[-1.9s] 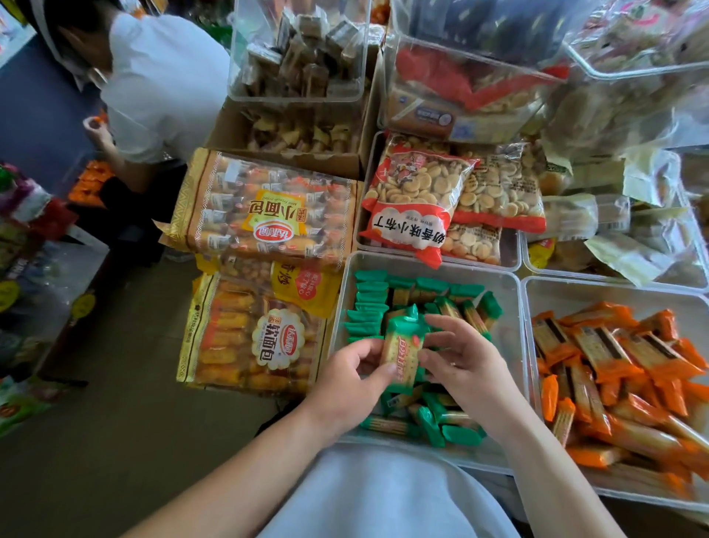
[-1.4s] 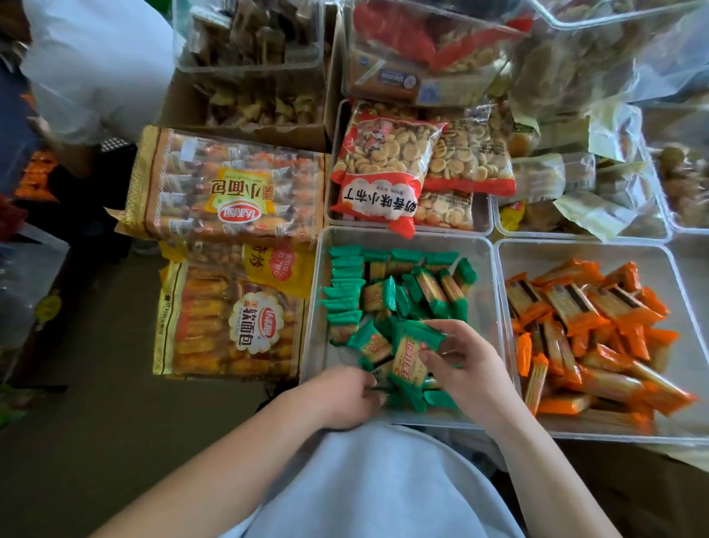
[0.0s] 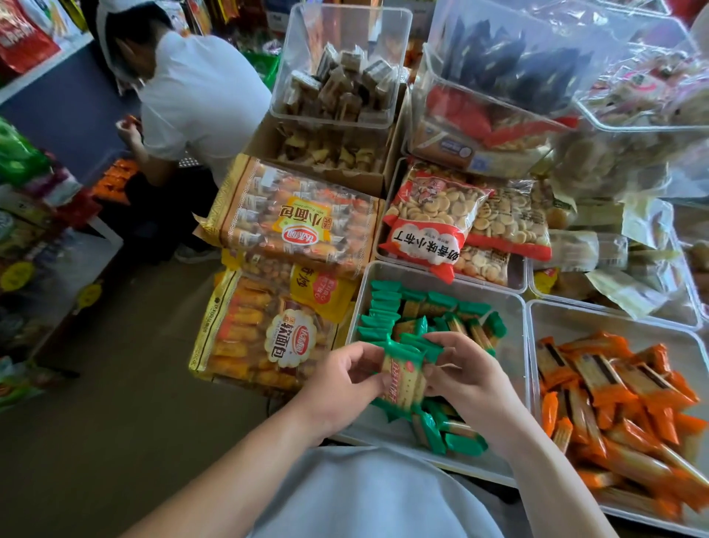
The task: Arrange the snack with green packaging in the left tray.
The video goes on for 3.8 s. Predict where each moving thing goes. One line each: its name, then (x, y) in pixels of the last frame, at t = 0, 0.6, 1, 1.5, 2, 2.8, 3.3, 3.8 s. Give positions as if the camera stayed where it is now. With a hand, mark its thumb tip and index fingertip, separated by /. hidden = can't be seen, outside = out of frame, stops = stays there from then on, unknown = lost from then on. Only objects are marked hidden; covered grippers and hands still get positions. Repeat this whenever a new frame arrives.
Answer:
green snack packet: (412, 368) (465, 377) (480, 386) (462, 370) (386, 356) (377, 363) (371, 367) (371, 367)
green snack packet: (401, 379) (456, 385) (468, 392) (450, 377) (384, 369) (374, 373) (367, 375) (367, 375)
green snack packet: hidden (401, 379) (408, 387) (403, 395) (359, 383) (368, 383) (362, 392) (366, 386)
left hand: (390, 379)/(392, 361) (401, 398)/(402, 367) (400, 390)/(411, 355) (406, 409)/(415, 385) (356, 386)/(369, 359) (356, 371)/(375, 339) (338, 382)/(343, 362) (416, 426)/(408, 433)
right hand: (424, 370)/(421, 344) (465, 380)/(481, 355) (476, 393)/(492, 367) (458, 377)/(472, 351) (386, 380)/(385, 352) (377, 380)/(375, 348) (372, 391)/(379, 381) (439, 393)/(442, 389)

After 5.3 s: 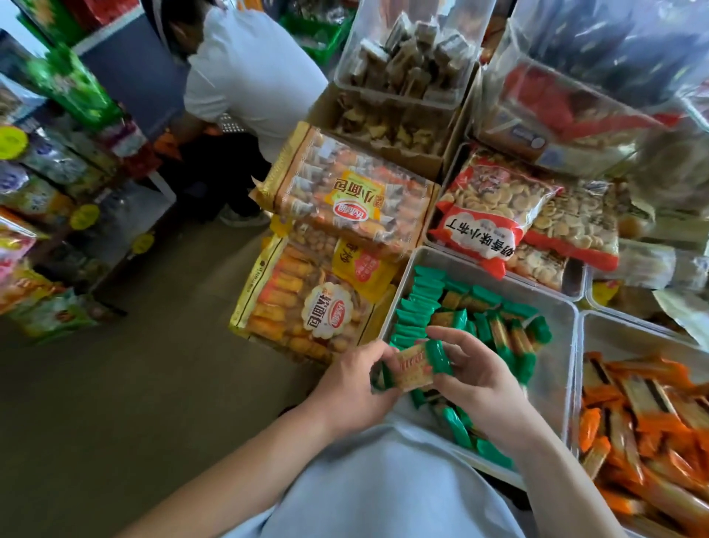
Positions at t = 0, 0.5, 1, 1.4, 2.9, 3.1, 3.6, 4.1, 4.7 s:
green snack packet: (413, 366) (412, 377) (387, 386) (398, 386) stops
left hand: (402, 387)/(399, 367) (365, 362)/(369, 336) (369, 376)/(373, 350) (405, 365)/(409, 350) (458, 325)/(461, 311) (477, 342)/(470, 309) (466, 355)/(482, 334) (448, 308)/(460, 303) (424, 308)/(434, 300)
right hand: (436, 379)/(426, 337) (425, 377)/(425, 355) (401, 384)/(411, 375) (464, 369)/(470, 366) (474, 313)/(472, 303) (501, 340)/(500, 317) (519, 353)/(521, 350) (468, 301)/(465, 289) (453, 305)/(453, 296)

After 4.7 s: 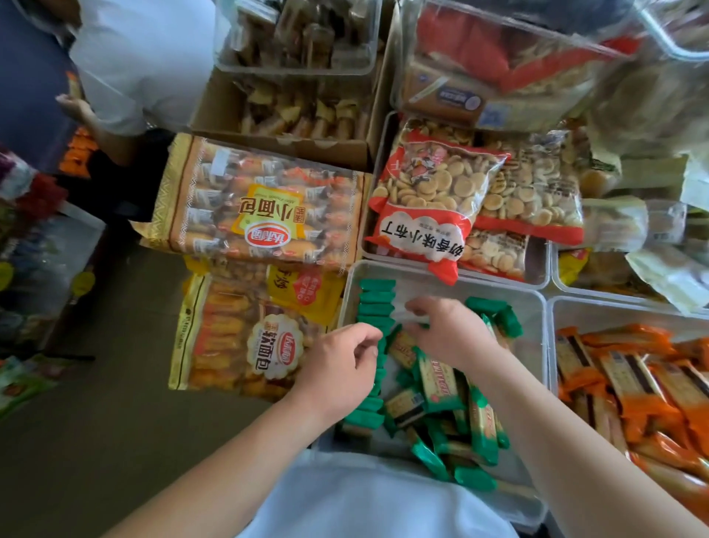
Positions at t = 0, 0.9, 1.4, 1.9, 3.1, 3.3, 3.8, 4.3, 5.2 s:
green snack packet: (439, 380) (480, 347) (531, 354) (500, 361) (445, 372) (443, 372) (449, 340) (409, 299) (416, 298)
green snack packet: hidden (454, 390) (461, 384) (448, 370) (435, 381) (432, 381) (434, 352) (407, 310) (411, 315)
left hand: (370, 344)/(381, 330) (433, 393)/(436, 365) (449, 382)/(452, 370) (427, 375)/(441, 354) (428, 385)/(416, 350) (427, 385)/(414, 356) (411, 358)/(411, 339) (367, 340)/(372, 316) (374, 352)/(382, 336)
right hand: (407, 324)/(408, 308) (484, 362)/(490, 340) (528, 361)/(549, 342) (502, 358)/(514, 346) (431, 383)/(440, 353) (443, 376)/(449, 333) (448, 352)/(452, 313) (410, 316)/(419, 287) (427, 330)/(434, 316)

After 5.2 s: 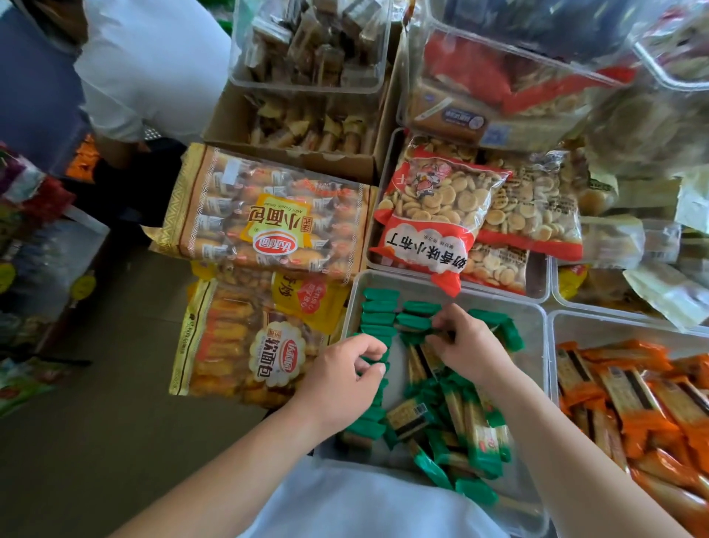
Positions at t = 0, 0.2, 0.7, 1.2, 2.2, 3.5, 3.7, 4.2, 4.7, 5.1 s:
green snack packet: hidden hidden hidden hidden hidden (519, 397) (505, 392) (450, 364) (466, 367) (491, 367)
green snack packet: hidden hidden hidden hidden hidden (437, 373) (440, 379) (418, 370) (418, 368) (439, 387)
left hand: (377, 360)/(385, 345) (380, 364)/(387, 352) (382, 366)/(389, 355) (379, 369)/(386, 361) (380, 361)/(388, 351) (443, 399)/(447, 387) (440, 393)/(427, 353) (427, 385)/(418, 363) (418, 374)/(398, 317) (423, 399)/(437, 370)
right hand: (429, 340)/(436, 326) (417, 364)/(430, 354) (421, 373)/(426, 352) (420, 313)/(435, 313) (408, 348)/(430, 345) (517, 409)/(520, 405) (500, 396)/(509, 393) (443, 369)/(445, 363) (465, 370)/(476, 351) (488, 357)/(488, 338)

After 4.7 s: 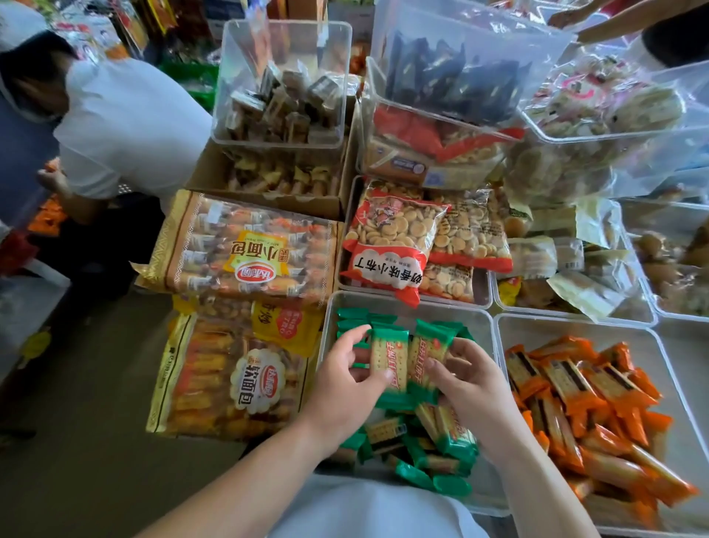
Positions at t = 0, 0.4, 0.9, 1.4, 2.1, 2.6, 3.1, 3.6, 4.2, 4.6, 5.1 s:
green snack packet: (428, 357) (448, 355) (419, 377) (414, 366) (385, 341) stops
green snack packet: (389, 363) (407, 376) (408, 369) (411, 376) (385, 355) stops
green snack packet: hidden hidden hidden hidden hidden hidden (426, 418) (411, 400) (393, 380) (363, 369) (382, 373)
green snack packet: hidden hidden hidden hidden hidden hidden (458, 422) (461, 384) (445, 376) (438, 364) (429, 380)
left hand: (389, 368)/(369, 322) (395, 389)/(405, 362) (404, 360)/(393, 325) (417, 389)/(396, 371) (353, 358)/(353, 339) (383, 394)/(386, 379) (395, 438)/(408, 422) (399, 401)/(409, 387) (387, 402)/(376, 360) (359, 380)/(351, 350) (373, 384)/(372, 363)
right hand: (427, 359)/(434, 343) (444, 346)/(443, 331) (404, 387)/(405, 360) (412, 367)/(405, 349) (387, 362)/(388, 334) (408, 363)/(413, 344) (451, 441)/(451, 415) (455, 420)/(452, 396) (448, 392)/(447, 369) (439, 373)/(439, 348) (440, 384)/(431, 348)

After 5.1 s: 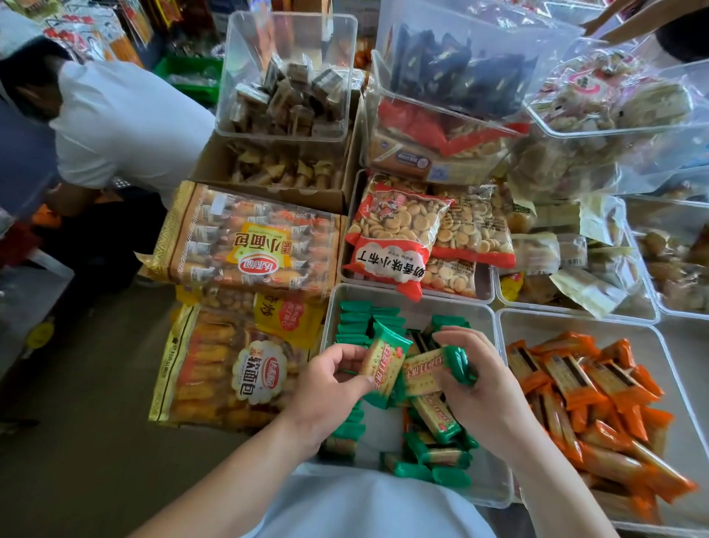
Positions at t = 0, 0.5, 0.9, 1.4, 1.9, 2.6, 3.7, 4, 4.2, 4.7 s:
green snack packet: (383, 365) (407, 378) (410, 386) (387, 369) stops
green snack packet: (430, 372) (428, 362) (423, 371) (391, 361) (385, 354) stops
green snack packet: (434, 415) (434, 415) (434, 415) hidden hidden (443, 408) (442, 413) (448, 408) (438, 398) (420, 396)
left hand: (374, 376)/(374, 355) (395, 383)/(397, 364) (373, 373)/(374, 352) (347, 365)/(352, 346) (361, 373)/(361, 357) (436, 410)/(421, 376) (438, 410)/(428, 383) (440, 412)/(429, 386) (449, 413)/(438, 394) (425, 413)/(414, 399)
right hand: (441, 376)/(432, 340) (427, 384)/(427, 333) (418, 369)/(433, 336) (379, 377)/(382, 347) (389, 376)/(401, 345) (471, 394)/(472, 390) (478, 427)/(476, 419) (450, 417)/(450, 400) (451, 426)/(444, 407) (454, 409)/(480, 373)

